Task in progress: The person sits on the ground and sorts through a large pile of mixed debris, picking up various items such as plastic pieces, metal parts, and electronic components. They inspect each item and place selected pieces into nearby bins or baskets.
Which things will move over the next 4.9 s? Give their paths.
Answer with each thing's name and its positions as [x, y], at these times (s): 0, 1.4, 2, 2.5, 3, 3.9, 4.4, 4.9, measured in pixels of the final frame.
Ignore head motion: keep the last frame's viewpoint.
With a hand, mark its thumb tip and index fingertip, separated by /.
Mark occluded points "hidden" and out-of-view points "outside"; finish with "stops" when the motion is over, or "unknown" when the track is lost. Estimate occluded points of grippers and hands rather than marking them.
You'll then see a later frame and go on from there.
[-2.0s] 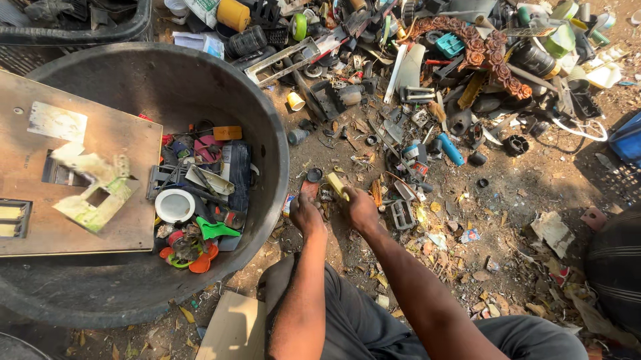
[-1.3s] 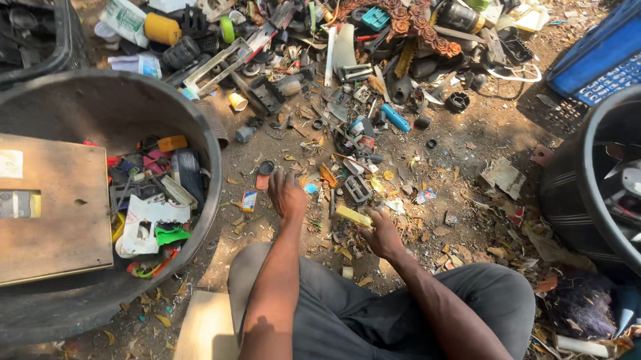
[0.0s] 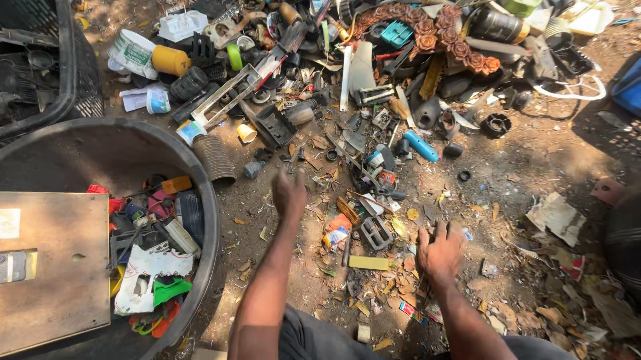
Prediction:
long gray pipe: hidden [446, 247] outside hidden hidden hidden hidden hidden
gray serrated plastic plate: hidden [360, 288] [315, 260] hidden hidden hidden hidden hidden
left hand: [300, 169]/[283, 168] [355, 285]/[357, 273] [306, 257]/[298, 245] unknown
right hand: [425, 225]/[446, 217] [399, 225]/[398, 220] [485, 251]/[484, 247] outside outside unknown

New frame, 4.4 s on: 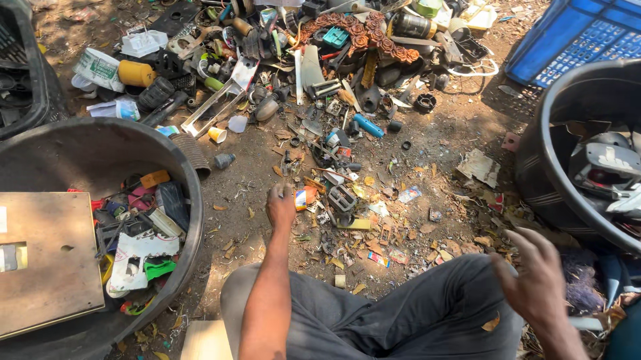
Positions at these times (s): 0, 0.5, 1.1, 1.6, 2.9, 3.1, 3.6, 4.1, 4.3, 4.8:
ribbed brown hose piece: [192, 155] [192, 155] [192, 155] [192, 155] [207, 150] [298, 164] [351, 218] [504, 208] outside hidden
small gray pipe fitting: [224, 160] [224, 160] [224, 160] [224, 160] [242, 166] [255, 164] [288, 161] [327, 158] stops
long silver rectangular frame: [220, 100] [220, 100] [220, 100] [220, 100] [224, 90] [243, 95] stops
small yellow cup: [217, 134] [217, 134] [217, 134] [217, 134] [223, 133] [268, 128] [386, 115] stops
left hand: [293, 187]/[281, 184] [316, 181]/[307, 178] [346, 173]/[337, 165] [316, 134]/[318, 127] [233, 171]/[195, 161] [301, 184]/[277, 162] [346, 246]/[330, 209] [326, 220]/[309, 202] [318, 220]/[304, 205] [306, 215]/[292, 202]
right hand: [494, 259]/[510, 234] [380, 202]/[398, 190] [381, 203]/[402, 191] [376, 202]/[396, 187] [384, 208]/[404, 190] [384, 209]/[403, 193] [390, 190]/[393, 177] [524, 205]/[534, 182] outside [378, 221]/[379, 202]

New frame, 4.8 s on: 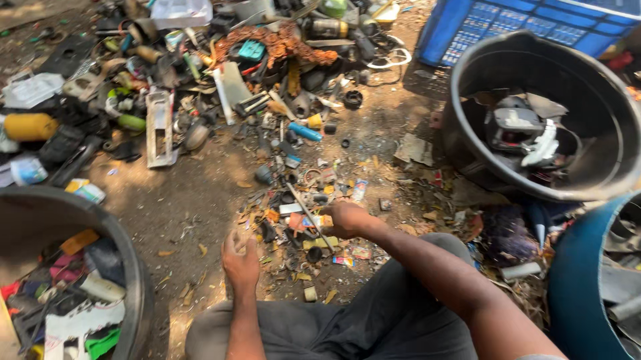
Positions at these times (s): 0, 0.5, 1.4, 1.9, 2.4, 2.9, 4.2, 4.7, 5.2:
blue plastic half tube: [304, 132] [304, 132] [304, 132] [309, 142] [320, 147] [315, 171] [31, 314] stops
small gray pipe fitting: [264, 175] [264, 175] [246, 198] [243, 222] [242, 219] [245, 217] hidden hidden hidden
round blue and white cap: hidden hidden [260, 242] [266, 241] [273, 240] [276, 238] [66, 295] stops
left hand: [253, 240]/[235, 229] [249, 224]/[247, 222] [243, 226]/[239, 225] [261, 230]/[254, 224] [260, 226]/[254, 215] [263, 221]/[258, 215] [230, 256]/[234, 248] [276, 234]/[255, 230] [276, 228]/[267, 230]
right hand: [327, 228]/[324, 209] [295, 166]/[300, 163] [247, 199]/[248, 192] [319, 155]/[325, 141] [328, 162]/[325, 147] [318, 185]/[317, 177] [314, 223]/[317, 207] [303, 183]/[308, 169] [279, 170]/[286, 169]

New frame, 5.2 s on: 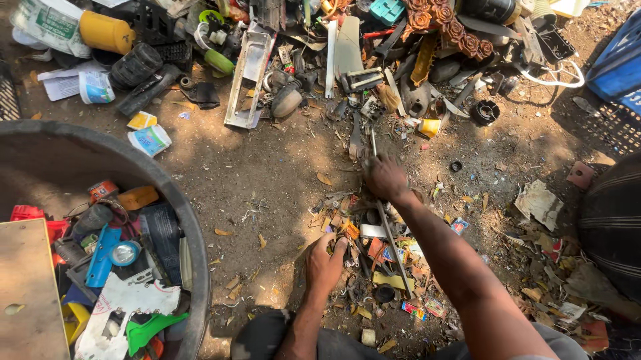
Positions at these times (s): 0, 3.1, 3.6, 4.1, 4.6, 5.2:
yellow plastic jar: [106, 33] [106, 33] [106, 33] [106, 33] [231, 67] [356, 101]
white molded plastic housing: hidden outside [176, 38] [176, 38] [176, 38] hidden
black shampoo bottle: [148, 90] hidden hidden hidden hidden [310, 174]
left hand: [344, 241]/[332, 234] [183, 109]/[156, 121] [170, 107]/[149, 124] [189, 101]/[162, 112] [195, 97]/[158, 117] [197, 116]/[171, 131]
right hand: [365, 167]/[371, 165] outside [346, 95]/[342, 95] outside unknown

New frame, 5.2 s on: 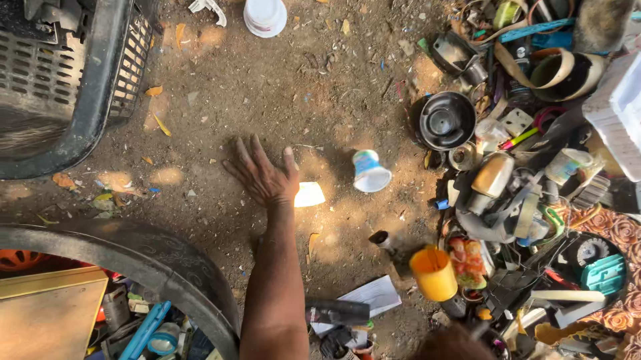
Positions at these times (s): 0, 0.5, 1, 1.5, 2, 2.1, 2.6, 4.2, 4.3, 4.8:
curved copper rose frame piece: [596, 220] [596, 220] [596, 220] [596, 220] [596, 220] [596, 220] [596, 220] [554, 134] [536, 166] [426, 339]
teal slotted plastic piece: [604, 274] [604, 274] [604, 274] [604, 274] hidden hidden hidden [628, 157] [604, 188] outside
yellow plastic jar: [434, 273] [334, 353] stops
black perforated basket: [65, 80] [65, 80] [65, 80] [65, 80] [65, 80] [8, 49] [175, 94] hidden hidden hidden
round black bowl: [446, 120] [446, 120] [411, 226] hidden hidden hidden hidden outside stops
black shampoo bottle: [338, 311] [324, 280] stops
left hand: [287, 149]/[251, 135] [281, 145]/[250, 131] [267, 136]/[237, 131] [264, 137]/[235, 129] [290, 142]/[254, 125] [292, 144]/[255, 129] [298, 136]/[272, 129] [256, 142]/[224, 135] [261, 142]/[230, 134] [298, 131]/[273, 119]
right hand: [425, 342]/[410, 331] [323, 37]/[323, 31] [443, 232]/[425, 203] [355, 216]/[345, 191] [217, 98]/[176, 73] [156, 49]/[128, 36] [228, 171]/[227, 161] [566, 124]/[581, 118] [557, 141]/[573, 130] [446, 310]/[470, 292]

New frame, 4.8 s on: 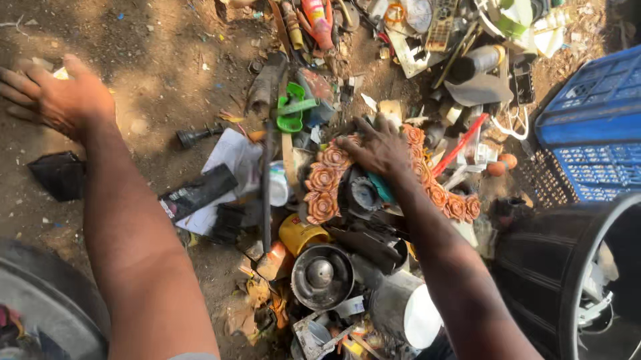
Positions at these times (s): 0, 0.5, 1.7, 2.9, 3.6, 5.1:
curved copper rose frame piece: [330, 170] [337, 243] [316, 269] [316, 269] [316, 269] [194, 318]
copper rose frame strip: [441, 197] [408, 198] [400, 182] stops
teal slotted plastic piece: [381, 187] [364, 245] [358, 250] [358, 250] [358, 250] [339, 155]
yellow plastic jar: [302, 235] [302, 235] [302, 235] [302, 235] [251, 251] [261, 271]
brownish plastic bottle: hidden hidden [254, 334] [224, 244] outside outside
flat gray plastic scrap: hidden hidden [346, 293] [369, 274] [369, 274] hidden
left hand: [73, 57]/[33, 62] [273, 280]/[257, 261] [340, 359]/[329, 329] [243, 270]/[224, 237] outside [226, 300]/[218, 277]
right hand: [342, 139]/[360, 114] [358, 200]/[370, 173] [351, 344]/[346, 337] [336, 340]/[338, 319] [247, 310]/[252, 275] [279, 174]/[303, 133]

